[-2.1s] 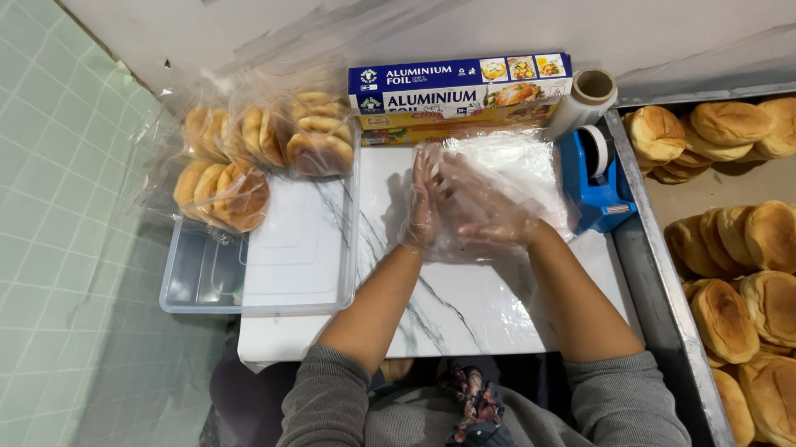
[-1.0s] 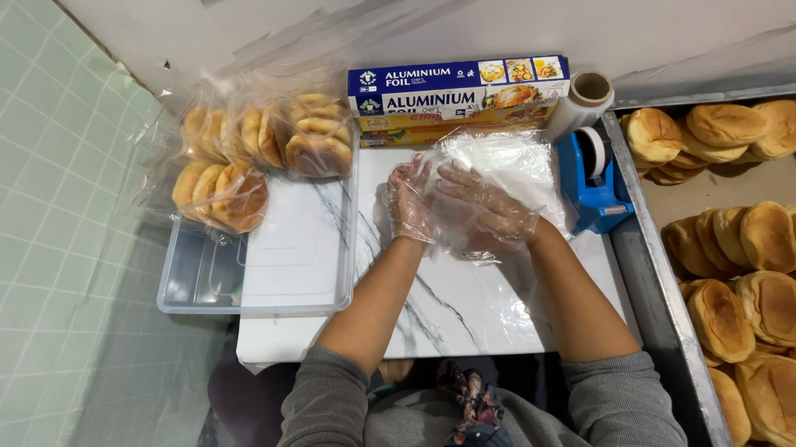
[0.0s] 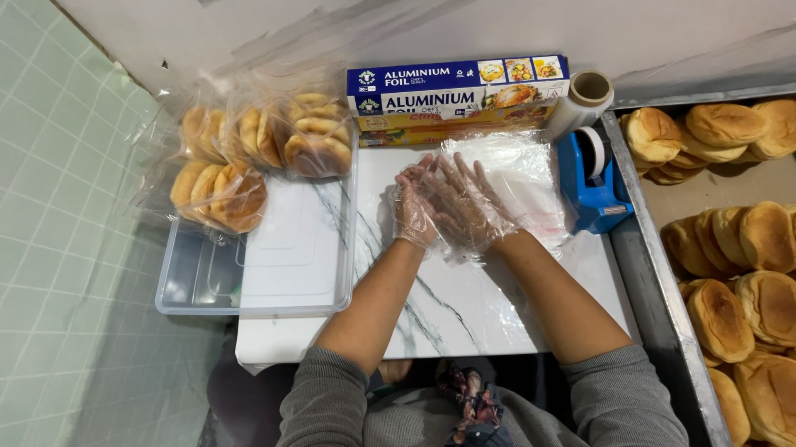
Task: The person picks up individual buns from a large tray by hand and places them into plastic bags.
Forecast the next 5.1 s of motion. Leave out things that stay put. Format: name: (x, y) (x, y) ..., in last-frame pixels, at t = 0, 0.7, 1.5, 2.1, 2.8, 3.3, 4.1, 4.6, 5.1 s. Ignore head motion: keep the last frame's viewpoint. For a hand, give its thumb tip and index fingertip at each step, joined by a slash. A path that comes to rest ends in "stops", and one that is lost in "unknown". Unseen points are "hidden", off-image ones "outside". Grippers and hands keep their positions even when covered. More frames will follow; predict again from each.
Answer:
round golden bun: (766, 237) (766, 237) (766, 237) (766, 237) (766, 237) (766, 237) (774, 235) (792, 219) (681, 151)
left hand: (391, 170)/(423, 161) (394, 173)/(424, 158) (391, 172)/(423, 166) (380, 178)/(406, 168) (372, 182)/(402, 167) stops
right hand: (428, 219)/(425, 175) (438, 215)/(428, 173) (453, 214)/(444, 194) (459, 211)/(450, 198) (555, 176)/(546, 167) (769, 158)/(732, 129) (784, 246)/(767, 203) (781, 209)/outside (672, 154)/(679, 137)

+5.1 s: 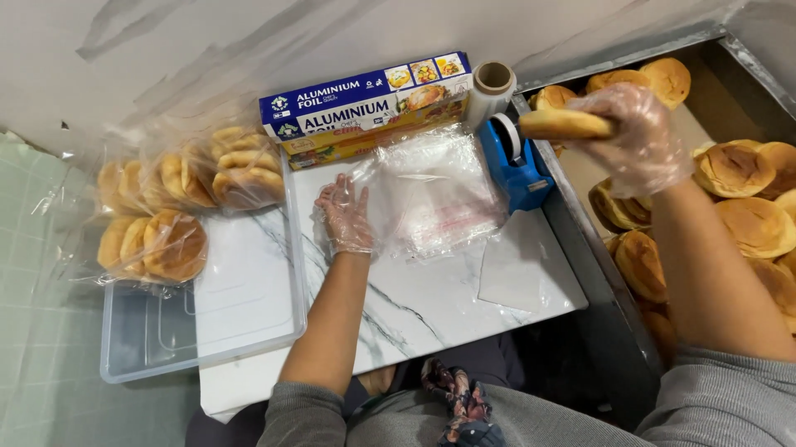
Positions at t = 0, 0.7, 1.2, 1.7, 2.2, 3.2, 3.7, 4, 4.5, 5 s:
round golden bun: (566, 125) (502, 184) (483, 208) (478, 229) (472, 236) (421, 139) (478, 209) (436, 188) (399, 178) (384, 196)
clear plastic bag: (383, 205) (384, 204) (384, 204) (383, 204) (385, 204) (381, 205) (381, 205) (396, 201) (393, 190) (375, 187)
left hand: (311, 204)/(334, 183) (308, 204)/(332, 184) (309, 204)/(334, 184) (308, 205)/(336, 183) (310, 206)/(336, 184) (313, 205)/(341, 184) (303, 209)/(329, 188) (304, 208)/(320, 187) (321, 201)/(332, 182) (334, 198)/(327, 172)
right hand: (561, 129)/(563, 113) (513, 210)/(513, 211) (503, 229)/(494, 226) (500, 258)/(494, 261) (476, 250)/(479, 257) (443, 136)/(452, 114) (472, 191)/(464, 175) (436, 177)/(429, 159) (415, 180)/(415, 165) (402, 198)/(403, 181)

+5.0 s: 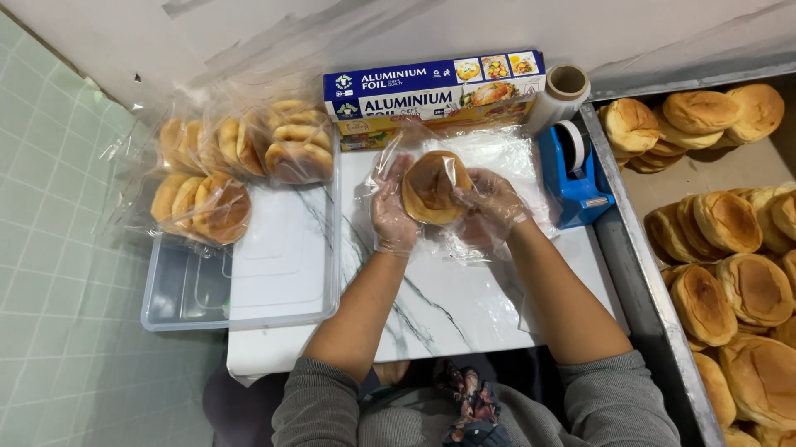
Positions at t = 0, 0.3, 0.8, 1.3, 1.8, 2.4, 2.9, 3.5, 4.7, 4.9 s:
round golden bun: (437, 187) (445, 169) (442, 171) (435, 193) (445, 163) (467, 143) (489, 150) (459, 186) (439, 172) (451, 173)
clear plastic bag: (429, 178) (436, 169) (430, 172) (426, 178) (431, 143) (460, 140) (490, 145) (469, 186) (456, 161) (456, 161)
left hand: (387, 182)/(382, 155) (394, 182)/(379, 158) (399, 188)/(383, 157) (392, 198)/(384, 157) (414, 178)/(412, 174) (451, 198)/(445, 180) (382, 177)/(380, 146) (458, 194)/(448, 183) (431, 183)/(431, 172) (419, 179)/(418, 162)
right hand: (455, 192)/(458, 175) (459, 180)/(467, 162) (455, 194)/(469, 142) (455, 200)/(454, 176) (458, 184)/(467, 166) (471, 171)/(477, 159) (503, 164)/(508, 146) (486, 189)/(486, 161) (430, 197)/(439, 174) (445, 185)/(455, 168)

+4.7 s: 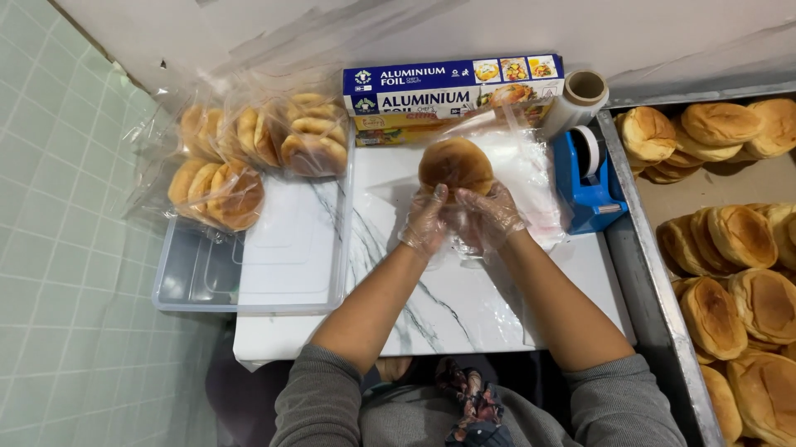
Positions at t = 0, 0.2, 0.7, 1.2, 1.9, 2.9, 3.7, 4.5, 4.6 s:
round golden bun: (455, 169) (467, 171) (474, 187) (476, 184) (397, 155) (313, 170) (311, 163) stops
clear plastic bag: (473, 159) (473, 158) (479, 174) (479, 170) (398, 136) (313, 156) stops
left hand: (447, 180)/(447, 170) (435, 175)/(435, 159) (442, 174)/(439, 171) (453, 187)/(433, 156) (384, 161)/(361, 134) (303, 174)/(288, 162) (262, 163)/(283, 170) (283, 157)/(305, 172) (282, 156)/(304, 172)
right hand: (446, 194)/(455, 171) (461, 182)/(471, 166) (480, 202)/(484, 175) (482, 193)/(486, 172) (507, 176)/(481, 163) (504, 170)/(475, 167) (501, 169)/(476, 165) (478, 233)/(475, 195) (475, 229)/(471, 197)

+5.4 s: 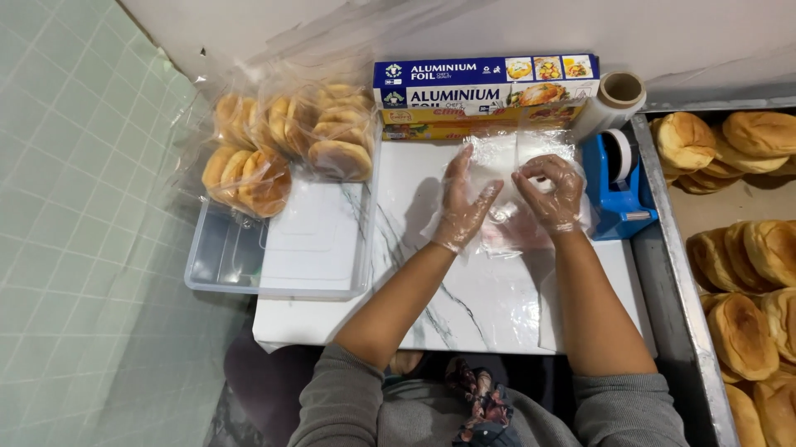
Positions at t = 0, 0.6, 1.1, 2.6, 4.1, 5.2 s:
clear plastic bag: (507, 192) (509, 195) (510, 199) (512, 182) (511, 196) (516, 227)
left hand: (500, 185)/(470, 147) (489, 189)/(479, 159) (483, 183)/(480, 171) (451, 165)/(444, 167) (466, 177)/(468, 163) (487, 190)/(476, 165)
right hand: (513, 174)/(520, 176) (528, 165)/(534, 173) (479, 193)/(498, 171) (547, 161)/(559, 148) (545, 166)/(545, 156) (485, 182)/(478, 186)

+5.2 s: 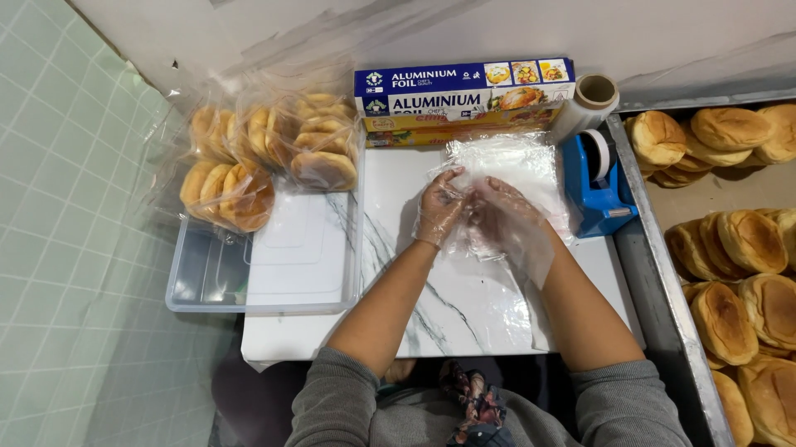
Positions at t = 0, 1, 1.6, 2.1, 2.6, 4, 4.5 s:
clear plastic bag: (504, 226) (470, 192) (505, 172) (494, 198) (453, 205) (489, 190) (491, 195)
left hand: (474, 191)/(461, 167) (476, 189)/(471, 186) (455, 175)/(456, 169) (443, 179)/(422, 145) (467, 185)/(466, 184) (511, 235)/(525, 226) (513, 251)/(532, 238)
right hand: (472, 184)/(465, 188) (491, 190)/(490, 193) (535, 163)/(542, 157) (477, 195)/(464, 188) (462, 209)/(460, 207) (479, 185)/(486, 151) (474, 187)/(472, 153)

